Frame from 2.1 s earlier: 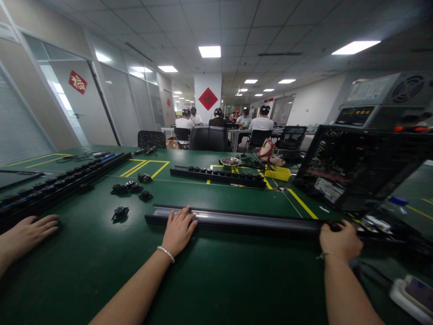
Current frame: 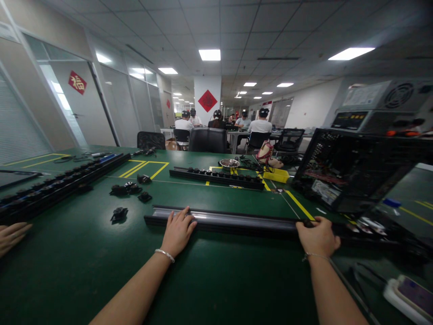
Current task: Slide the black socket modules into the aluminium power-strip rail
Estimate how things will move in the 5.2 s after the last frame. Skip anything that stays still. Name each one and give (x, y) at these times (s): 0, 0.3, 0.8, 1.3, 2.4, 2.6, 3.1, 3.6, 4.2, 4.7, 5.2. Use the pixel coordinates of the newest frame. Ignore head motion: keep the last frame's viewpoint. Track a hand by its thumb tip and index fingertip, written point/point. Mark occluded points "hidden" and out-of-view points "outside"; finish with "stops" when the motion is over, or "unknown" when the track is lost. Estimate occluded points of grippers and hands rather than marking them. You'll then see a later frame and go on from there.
black socket module: (309, 224) (307, 224) (302, 223) (296, 222) (284, 221) (283, 221) (278, 220) (273, 220) (269, 219) (267, 220) (262, 220)
right hand: (300, 222)/(314, 218) (299, 222)/(313, 217) (295, 221)/(307, 215) (289, 221)/(300, 214) (277, 219)/(286, 213) (276, 220)/(284, 213) (272, 219)/(280, 213) (268, 219)/(274, 212) (264, 219)/(270, 212) (262, 219)/(269, 212) (257, 219)/(263, 212)

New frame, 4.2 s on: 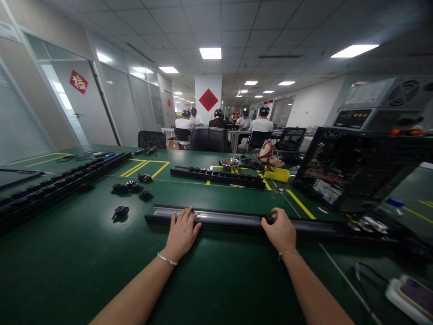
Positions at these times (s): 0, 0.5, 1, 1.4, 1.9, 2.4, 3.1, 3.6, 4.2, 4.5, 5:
black socket module: (270, 218) (269, 219) (263, 219) (261, 219) (258, 217) (256, 217) (251, 218) (243, 217) (240, 217) (235, 218) (232, 217)
left hand: (200, 224)/(198, 216) (200, 224)/(198, 216) (201, 226)/(201, 214) (201, 225)/(200, 215) (201, 226)/(203, 215) (201, 226)/(203, 215) (201, 226)/(203, 215) (201, 226)/(202, 215) (201, 225)/(202, 215) (201, 226)/(202, 215) (203, 230)/(208, 217)
right hand: (265, 218)/(271, 211) (263, 218)/(270, 211) (258, 218)/(264, 211) (256, 218)/(263, 211) (252, 218)/(259, 212) (251, 218)/(258, 212) (248, 218)/(254, 213) (245, 220)/(248, 214) (242, 222)/(243, 215) (239, 225)/(238, 216) (237, 226)/(236, 216)

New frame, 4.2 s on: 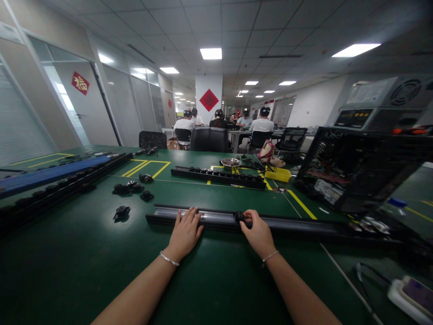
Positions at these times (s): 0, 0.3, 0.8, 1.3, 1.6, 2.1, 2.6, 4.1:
black socket module: (240, 217) (235, 218) (233, 217) (232, 217) (230, 217) (225, 217) (221, 216) (207, 214)
left hand: (202, 225)/(203, 215) (202, 226)/(203, 214) (204, 230)/(208, 217) (204, 232)/(210, 218) (205, 233)/(210, 219) (208, 234)/(215, 219) (220, 235)/(222, 223) (218, 223)/(216, 215)
right hand: (243, 222)/(244, 215) (239, 225)/(239, 216) (238, 226)/(237, 216) (237, 227)/(236, 218) (235, 228)/(234, 218) (231, 230)/(229, 218) (230, 230)/(227, 217) (233, 230)/(234, 229)

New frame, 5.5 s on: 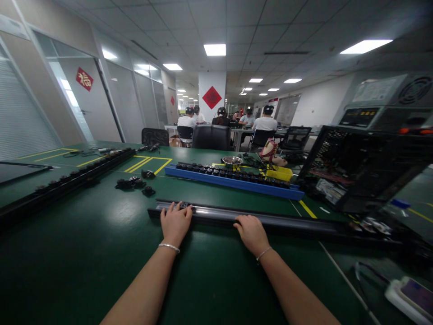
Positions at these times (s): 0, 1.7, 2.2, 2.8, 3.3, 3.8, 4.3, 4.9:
black socket module: (183, 206) (157, 203) (139, 206) (119, 209) stops
black socket module: hidden hidden hidden hidden hidden (343, 224) (335, 223) (325, 221)
left hand: (190, 209)/(192, 207) (162, 203)/(164, 204) unknown
right hand: (236, 224)/(235, 222) (236, 224)/(235, 223) (236, 226)/(235, 223) (298, 214)/(298, 207) (341, 225)/(350, 224) (336, 224)/(343, 223) (329, 222)/(334, 221) (320, 221)/(329, 218)

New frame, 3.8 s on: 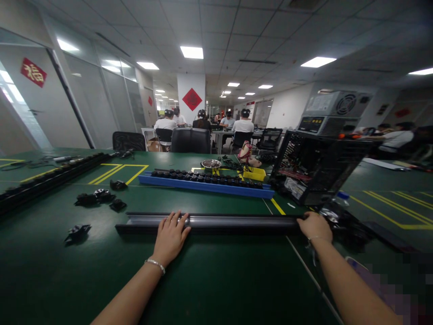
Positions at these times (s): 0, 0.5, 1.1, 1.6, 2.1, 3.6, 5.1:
black socket module: (304, 217) (298, 217) (290, 217) (284, 217) (277, 217) (256, 219) (237, 219)
left hand: (188, 228)/(188, 215) (188, 228)/(187, 216) (188, 226)/(187, 215) (188, 226)/(186, 215) (188, 226)/(186, 215) (193, 227)/(186, 215) (247, 238)/(243, 220)
right hand: (299, 218)/(305, 216) (293, 216)/(298, 215) (286, 217)/(293, 214) (280, 218)/(285, 213) (273, 217)/(277, 215) (250, 217)/(256, 219) (248, 216)/(242, 219)

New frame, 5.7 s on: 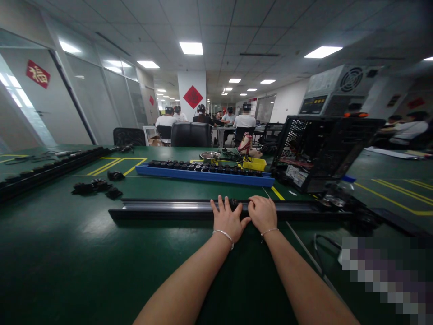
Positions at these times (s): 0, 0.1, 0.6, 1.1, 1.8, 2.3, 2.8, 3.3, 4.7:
black socket module: (234, 204) (233, 204) (232, 204) (226, 203) (212, 202) (202, 203) (189, 202) (186, 202) (162, 201)
left hand: (250, 218)/(241, 204) (250, 218)/(241, 204) (247, 216)/(238, 205) (242, 216)/(234, 204) (226, 215)/(220, 203) (213, 214)/(210, 203) (199, 212)/(199, 203) (195, 209)/(196, 203) (170, 204)/(172, 203)

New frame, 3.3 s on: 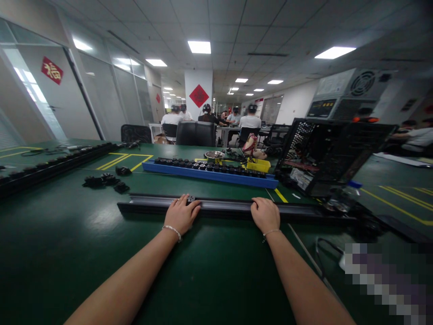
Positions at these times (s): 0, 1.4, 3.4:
black socket module: (191, 200) (167, 197) (126, 195)
left hand: (199, 207)/(200, 201) (175, 200)/(176, 200) (136, 195)/(134, 199)

